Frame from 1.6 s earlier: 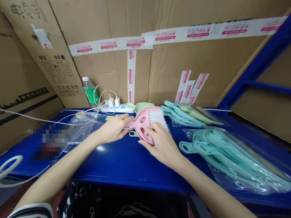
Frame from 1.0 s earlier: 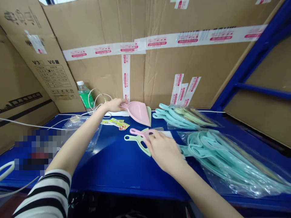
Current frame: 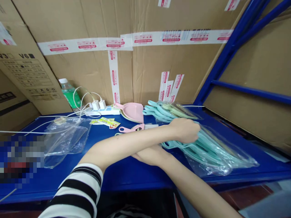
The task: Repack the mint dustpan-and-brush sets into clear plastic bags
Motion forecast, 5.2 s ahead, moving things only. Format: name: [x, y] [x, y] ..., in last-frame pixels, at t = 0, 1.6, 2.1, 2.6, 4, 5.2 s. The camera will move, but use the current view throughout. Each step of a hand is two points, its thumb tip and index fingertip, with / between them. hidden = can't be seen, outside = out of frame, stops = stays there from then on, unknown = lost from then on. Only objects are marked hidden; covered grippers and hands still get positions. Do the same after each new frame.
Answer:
mint dustpan: hidden [109, 138] [77, 111] [83, 116] [117, 125] [127, 120]
mint hand brush: hidden [112, 133] [80, 108] [88, 113] [122, 123] [130, 124]
clear plastic bag: hidden [116, 140] [95, 114] [100, 119] [63, 138] [58, 136]
yellow paper label: hidden [105, 140] [102, 131] [100, 126] stops
right hand: [124, 151]/[119, 135] [122, 131]/[126, 131] unknown

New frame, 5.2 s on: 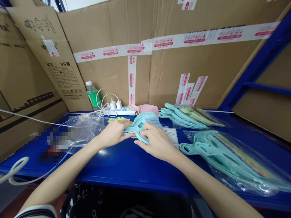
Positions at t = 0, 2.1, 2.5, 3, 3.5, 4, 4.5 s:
mint dustpan: [145, 120] [152, 111] stops
mint hand brush: [146, 124] [167, 147] stops
mint dustpan: [221, 151] [207, 126] [140, 125] [133, 130] stops
mint hand brush: [223, 150] [208, 123] [140, 123] [133, 127] stops
clear plastic bag: [236, 156] [228, 130] [143, 130] [135, 134] stops
yellow paper label: [237, 154] [227, 124] [148, 122] [139, 127] [137, 126] stops
left hand: [135, 134]/[132, 127] [185, 124]/[191, 108] [124, 127]/[127, 114] [115, 132]/[119, 119] stops
right hand: [135, 141]/[146, 145] [137, 137]/[133, 132] [153, 123]/[149, 117] [147, 124]/[142, 118] [147, 127]/[140, 120] [148, 126]/[141, 122] [143, 129]/[140, 122]

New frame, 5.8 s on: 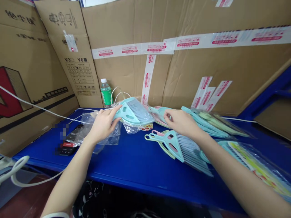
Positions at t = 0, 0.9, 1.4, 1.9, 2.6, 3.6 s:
mint dustpan: [133, 113] [154, 127] [161, 121] [161, 122] [157, 130] [156, 112]
mint hand brush: [135, 111] [156, 126] [164, 120] [163, 121] [158, 128] [181, 134]
clear plastic bag: [138, 118] [155, 132] [134, 119] [121, 121] [101, 124] [101, 124]
yellow paper label: [157, 115] [145, 121] [139, 124] stops
left hand: [120, 118]/[122, 107] [137, 133]/[148, 131] [113, 119]/[122, 122] unknown
right hand: [163, 116]/[163, 122] [161, 124]/[161, 118] [172, 114]/[167, 116] [171, 114]/[167, 113] [168, 120]/[165, 116] [172, 145]/[172, 144]

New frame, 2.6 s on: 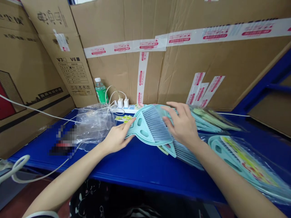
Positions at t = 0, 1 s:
mint dustpan: [149, 127] [149, 110]
mint hand brush: [150, 125] [172, 130]
left hand: [133, 134]/[136, 118] [136, 108]/[139, 98]
right hand: [159, 117]/[156, 113] [164, 141]/[165, 140]

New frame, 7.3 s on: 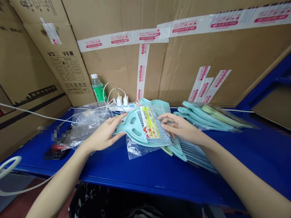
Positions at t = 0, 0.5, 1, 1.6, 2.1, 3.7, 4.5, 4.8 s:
mint dustpan: [144, 127] [143, 129] [142, 130] [104, 108] [118, 117] [143, 133] [148, 137] [151, 138]
mint hand brush: [144, 125] [143, 126] [142, 127] [106, 105] [119, 115] [144, 130] [150, 135] [153, 135]
clear plastic bag: [146, 133] [146, 134] [145, 135] [113, 112] [121, 122] [144, 139] [149, 144] [152, 144]
yellow paper label: [150, 123] [149, 125] [148, 127] [144, 114] [129, 116] stops
left hand: [125, 132]/[129, 113] [125, 133]/[129, 114] [125, 134]/[130, 116] [92, 117]/[92, 102] [104, 122]/[106, 107] [123, 133]/[130, 117] [127, 137]/[134, 120] [130, 138]/[140, 126]
right hand: [158, 126]/[157, 120] [158, 127]/[153, 125] [151, 127]/[145, 119] [147, 114]/[139, 105] [157, 119]/[151, 118] [184, 211]/outside [166, 132]/[158, 130] [166, 134]/[157, 127]

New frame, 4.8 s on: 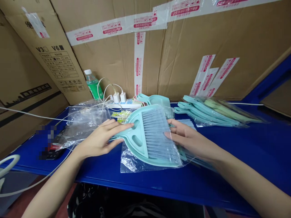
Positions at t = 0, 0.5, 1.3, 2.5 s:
mint dustpan: [146, 137] [164, 120] [161, 120] [197, 99]
mint hand brush: [148, 134] [167, 120] [163, 118] [206, 110]
clear plastic bag: [148, 143] [124, 118] [87, 120] [87, 120]
left hand: [123, 138]/[134, 125] [99, 127]/[113, 124] [128, 126]/[127, 107] [178, 110]/[172, 103]
right hand: [161, 133]/[153, 125] [176, 114]/[168, 111] [178, 115]/[168, 110] [192, 112]/[205, 123]

